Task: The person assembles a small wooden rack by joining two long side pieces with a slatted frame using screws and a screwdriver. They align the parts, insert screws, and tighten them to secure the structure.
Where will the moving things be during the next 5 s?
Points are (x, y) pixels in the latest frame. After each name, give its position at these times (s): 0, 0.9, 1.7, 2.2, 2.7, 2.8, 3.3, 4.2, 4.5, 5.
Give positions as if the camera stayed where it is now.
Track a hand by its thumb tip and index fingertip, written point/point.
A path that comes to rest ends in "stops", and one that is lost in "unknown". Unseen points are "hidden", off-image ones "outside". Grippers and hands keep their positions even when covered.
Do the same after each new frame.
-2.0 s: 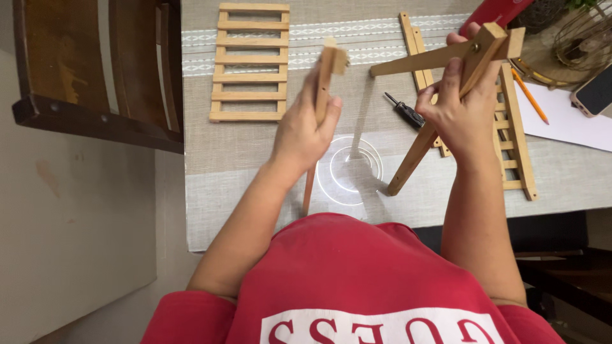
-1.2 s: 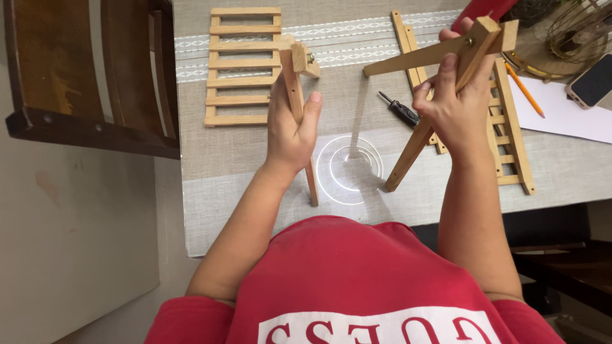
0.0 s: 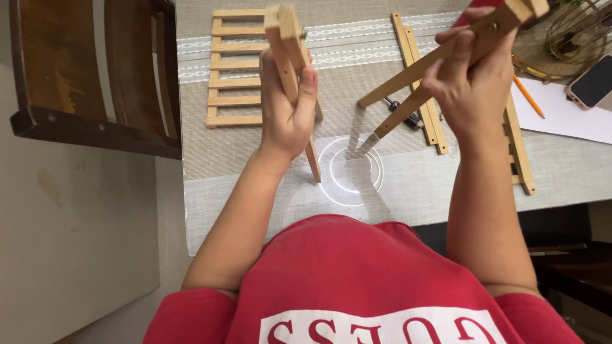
hinged pair of wooden legs: (297, 84) (321, 114) (315, 120) (311, 108) (310, 123) stops
hinged pair of wooden legs: (435, 76) (381, 119) (370, 126) (370, 111) (367, 125) (368, 126) (368, 125) (367, 125) (368, 125) (383, 130)
left hand: (310, 69)/(304, 58) (331, 41)/(324, 50) (326, 69)/(311, 60) (322, 131)/(312, 102) (316, 149)/(312, 124) (317, 151)/(309, 124) (290, 145)/(286, 124) (294, 144)/(292, 126) stops
right hand: (457, 33)/(467, 18) (362, 56)/(382, 47) (349, 65)/(370, 44) (371, 138)/(384, 105) (364, 162)/(378, 132) (363, 165)/(378, 134) (392, 152)/(394, 131) (356, 154)/(373, 126) (361, 151)/(377, 127) (377, 150)/(385, 131)

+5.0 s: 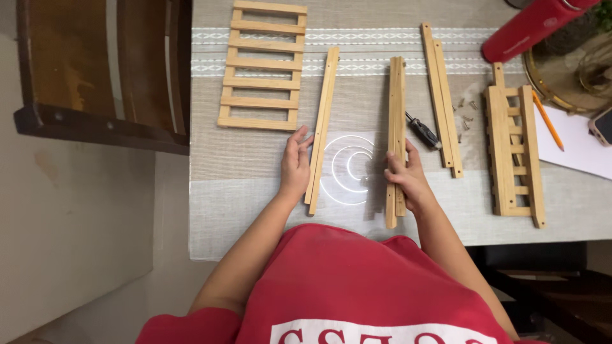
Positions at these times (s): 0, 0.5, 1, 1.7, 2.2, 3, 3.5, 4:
hinged pair of wooden legs: (396, 140) (391, 141) (390, 138) (386, 139) (385, 132) (381, 129) stops
left hand: (304, 148)/(305, 130) (304, 147)/(305, 130) (304, 147)/(305, 129) (305, 147)/(305, 129) (302, 162)/(303, 149) (322, 182)/(306, 150) (319, 174)/(307, 155) (311, 162)/(305, 154)
right hand: (389, 162)/(398, 142) (402, 151)/(382, 150) (381, 163)/(403, 135) (378, 160)/(401, 135) (383, 152)/(398, 135) (382, 164)/(392, 146) (381, 160)/(387, 150) (378, 156)/(389, 144)

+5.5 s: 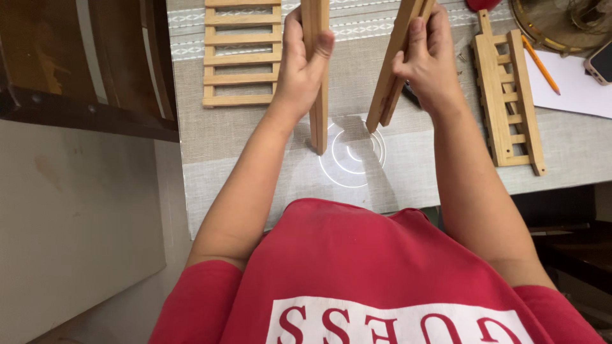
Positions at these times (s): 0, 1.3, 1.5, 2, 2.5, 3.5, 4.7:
hinged pair of wooden legs: (318, 53) (325, 54) (311, 62) (310, 65) (304, 62) (295, 52) (284, 69)
hinged pair of wooden legs: (402, 48) (395, 67) (410, 65) (402, 64) (408, 44) (407, 56) (421, 75)
left hand: (328, 34)/(315, 4) (328, 70)/(327, 41) (328, 68)/(323, 51) (339, 68)/(317, 43) (330, 67)/(307, 45) (321, 34)/(308, 36) (225, 4)/(290, 17)
right hand: (413, 18)/(407, 17) (408, 14)/outside (434, 12)/outside (416, 35)/(437, 8) (396, 34)/(419, 22) (400, 47)/(413, 19) (454, 28)/(405, 26)

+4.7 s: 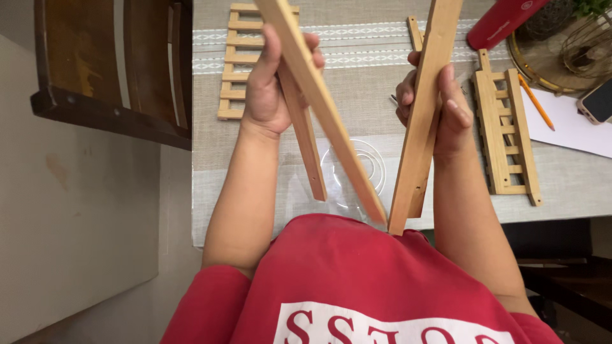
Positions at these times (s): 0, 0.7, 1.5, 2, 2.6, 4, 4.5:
hinged pair of wooden legs: (306, 91) (322, 96) (323, 129) (319, 145) (319, 142) (318, 134) (318, 134)
hinged pair of wooden legs: (426, 105) (421, 115) (422, 123) (431, 129) (427, 132) (392, 112) (385, 123)
left hand: (262, 33)/(315, 48) (337, 34)/(337, 53) (333, 112)/(320, 99) (324, 122)/(311, 106) (321, 122)/(311, 112) (389, 112)/(380, 88) (399, 86)/(387, 42)
right hand: (456, 67)/(413, 63) (452, 68)/(411, 69) (452, 80)/(408, 82) (481, 105)/(422, 91) (474, 106)/(419, 97) (406, 103)/(391, 89) (413, 90)/(405, 73)

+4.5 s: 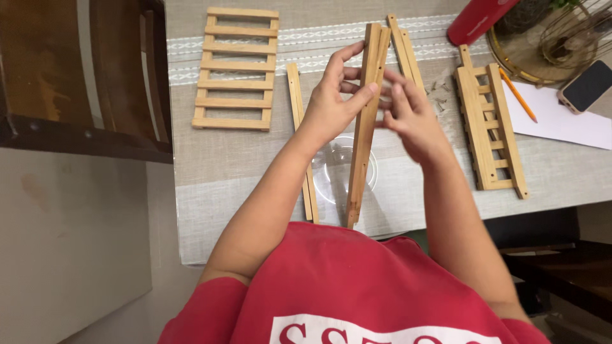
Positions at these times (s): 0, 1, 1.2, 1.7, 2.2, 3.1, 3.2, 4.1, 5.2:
hinged pair of wooden legs: (366, 124) (365, 132) (366, 128) (364, 135) (362, 134) (357, 129) (352, 133) (344, 139) (360, 126)
left hand: (377, 86)/(362, 41) (375, 94)/(363, 48) (376, 93)/(365, 47) (375, 89)/(362, 60) (376, 81)/(369, 69) (363, 73)/(356, 70) (357, 77)/(351, 76) (347, 96)/(331, 71) (366, 84)/(351, 54)
right hand: (392, 89)/(383, 71) (396, 52)/(397, 40) (398, 44)/(390, 51) (393, 86)/(388, 63) (391, 78)/(398, 69) unknown

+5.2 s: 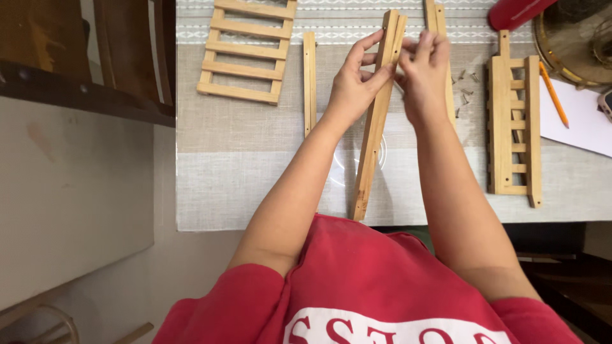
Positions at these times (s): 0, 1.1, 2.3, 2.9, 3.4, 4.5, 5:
hinged pair of wooden legs: (378, 115) (392, 121) (396, 115) (373, 136) (372, 130) (367, 132) (369, 124)
left hand: (392, 68)/(381, 30) (403, 71)/(391, 33) (418, 64)/(403, 24) (379, 80)/(370, 53) (376, 77)/(364, 56) (371, 80)/(362, 58) (371, 86)/(358, 63)
right hand: (421, 37)/(421, 37) (421, 33)/(414, 28) (431, 25)/(421, 30) (385, 65)/(381, 62) (379, 64)/(385, 67) (379, 67)/(386, 48) (470, 110)/(469, 97)

